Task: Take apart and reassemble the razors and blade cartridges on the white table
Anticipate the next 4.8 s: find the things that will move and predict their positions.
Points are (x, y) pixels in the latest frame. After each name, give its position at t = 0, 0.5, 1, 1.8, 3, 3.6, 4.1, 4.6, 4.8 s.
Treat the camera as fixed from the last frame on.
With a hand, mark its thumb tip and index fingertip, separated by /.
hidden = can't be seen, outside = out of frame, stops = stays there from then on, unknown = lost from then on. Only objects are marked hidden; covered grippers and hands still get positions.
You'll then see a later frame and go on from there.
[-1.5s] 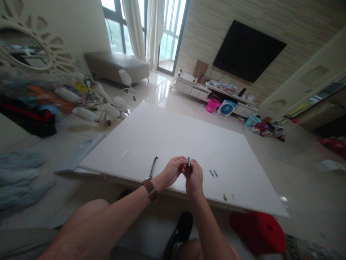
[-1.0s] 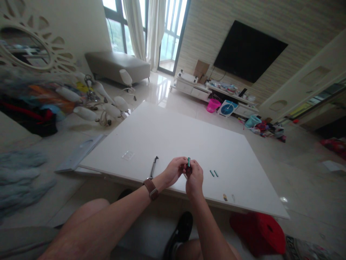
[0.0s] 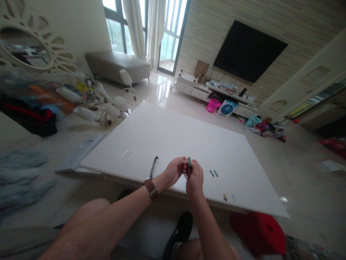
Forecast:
green blade cartridge: (189, 162) (189, 162) (189, 162) (191, 160) (180, 164) (211, 176) (208, 175) (212, 177) (211, 176)
left hand: (188, 163)/(187, 165) (189, 163)/(187, 164) (189, 162)/(187, 164) (191, 162)/(192, 159) (183, 163)/(182, 166) (173, 154)/(175, 155) (170, 148)/(173, 149) (172, 149)/(174, 150) (173, 150)/(175, 151)
right hand: (190, 160)/(189, 167) (189, 160)/(189, 167) (189, 160)/(188, 167) (190, 160)/(188, 160) (181, 167)/(180, 166) (211, 175)/(211, 177) (210, 182)/(209, 175) (213, 179)/(212, 178) (214, 179)/(212, 178)

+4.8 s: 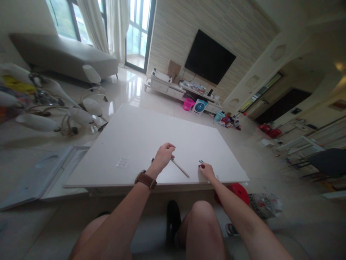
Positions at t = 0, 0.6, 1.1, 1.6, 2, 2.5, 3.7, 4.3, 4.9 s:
green blade cartridge: (200, 165) (201, 164) (201, 163) (201, 163) (201, 163) (201, 163) (196, 172) (179, 147) (177, 149)
clear plastic cartridge tray: (123, 162) (123, 162) (123, 162) (123, 162) (152, 161) (182, 159) (175, 156) (168, 150) (171, 153)
left hand: (174, 148)/(175, 149) (176, 151)/(178, 151) (180, 156)/(183, 157) (179, 159)/(185, 147) (187, 159)/(181, 137) (184, 155)/(171, 141) (174, 151)/(175, 151) (166, 146)/(169, 145) (170, 150)/(173, 149)
right hand: (202, 167)/(200, 166) (203, 167)/(201, 167) (188, 163)/(188, 163) (131, 170)/(128, 162) (131, 173)/(129, 172) (177, 165)/(175, 157) (199, 173)/(197, 172) (179, 149)/(181, 148) (178, 149)/(177, 150)

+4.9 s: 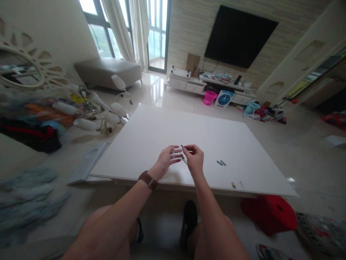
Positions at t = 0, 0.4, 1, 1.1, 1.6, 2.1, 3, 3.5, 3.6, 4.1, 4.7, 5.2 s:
green blade cartridge: (183, 147) (186, 146) (185, 145) (186, 144) (178, 146) (176, 148) (176, 149) (178, 149) (177, 149) (175, 149) (178, 149) (180, 152)
green blade cartridge: (220, 163) (220, 163) (220, 163) (220, 163) (220, 163) (220, 163) (220, 163) (220, 163) (217, 164) (206, 166) (200, 155) (194, 150)
right hand: (183, 147)/(183, 148) (187, 146)/(184, 146) (184, 145)/(182, 143) (185, 144)/(183, 143) (179, 148)/(178, 147) (178, 150)/(175, 146) (184, 148)/(182, 147) (201, 159)/(202, 155) (209, 162)/(211, 156) (207, 170)/(205, 167) (198, 156)/(198, 156) (194, 151)/(194, 149)

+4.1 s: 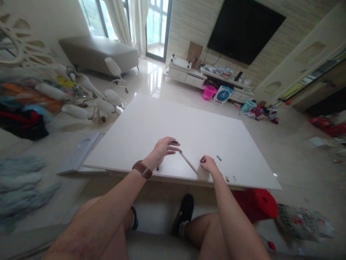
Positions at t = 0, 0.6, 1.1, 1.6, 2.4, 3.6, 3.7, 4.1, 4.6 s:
green blade cartridge: (175, 142) (178, 143) (179, 145) (180, 147) (179, 148) (180, 146) (180, 146) (182, 146) (183, 147)
green blade cartridge: (203, 160) (199, 150) (195, 145) (190, 146) (183, 150) (182, 149) (182, 149) (182, 149) (185, 151)
green blade cartridge: (219, 157) (219, 157) (219, 157) (219, 157) (219, 157) (219, 157) (219, 157) (219, 157) (212, 162)
clear plastic cartridge tray: (174, 146) (177, 146) (179, 149) (179, 150) (179, 151) (180, 149) stops
left hand: (174, 140)/(176, 141) (177, 141)/(179, 142) (178, 143)/(180, 143) (179, 144)/(181, 145) (181, 147)/(184, 148) (179, 145)/(181, 143) (179, 145)/(181, 144) (179, 145)/(181, 144) (181, 147)/(184, 145)
right hand: (204, 164)/(201, 161) (196, 151)/(196, 150) (193, 146)/(193, 144) (189, 146)/(189, 146) (184, 151)/(181, 150) (190, 151)/(187, 149) (194, 155)/(193, 151) (216, 167)/(217, 160) (213, 162)/(212, 162)

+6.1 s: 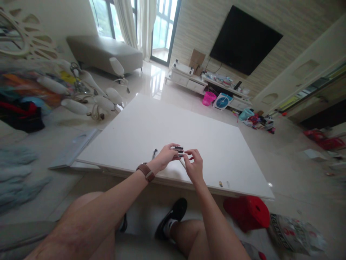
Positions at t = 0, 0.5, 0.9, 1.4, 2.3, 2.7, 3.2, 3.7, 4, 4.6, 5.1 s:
green blade cartridge: (181, 155) (180, 152) (180, 154) (179, 155) (173, 153) (174, 156) (177, 157) hidden hidden hidden (176, 157)
left hand: (181, 155)/(181, 146) (181, 156)/(181, 144) (181, 153)/(181, 145) (181, 155)/(181, 146) (178, 149)/(179, 144) (177, 151)/(180, 148) (181, 156)/(184, 151) (182, 159)/(185, 149) (182, 160)/(184, 149) (182, 156)/(183, 149) (181, 152)/(181, 147)

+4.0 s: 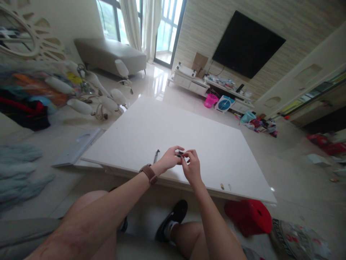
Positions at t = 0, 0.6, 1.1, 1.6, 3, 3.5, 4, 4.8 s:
left hand: (184, 162)/(186, 151) (184, 158)/(185, 151) (182, 153)/(183, 149) (181, 146)/(183, 148) (182, 147)/(183, 149) (183, 148)/(183, 151) (180, 153)/(183, 151) (171, 146)/(177, 143)
right hand: (183, 158)/(181, 157) (184, 157)/(182, 155) (186, 156)/(184, 154) (184, 155)/(183, 152) (186, 153)/(186, 153) (186, 154)/(187, 153) (177, 154)/(182, 147) unknown

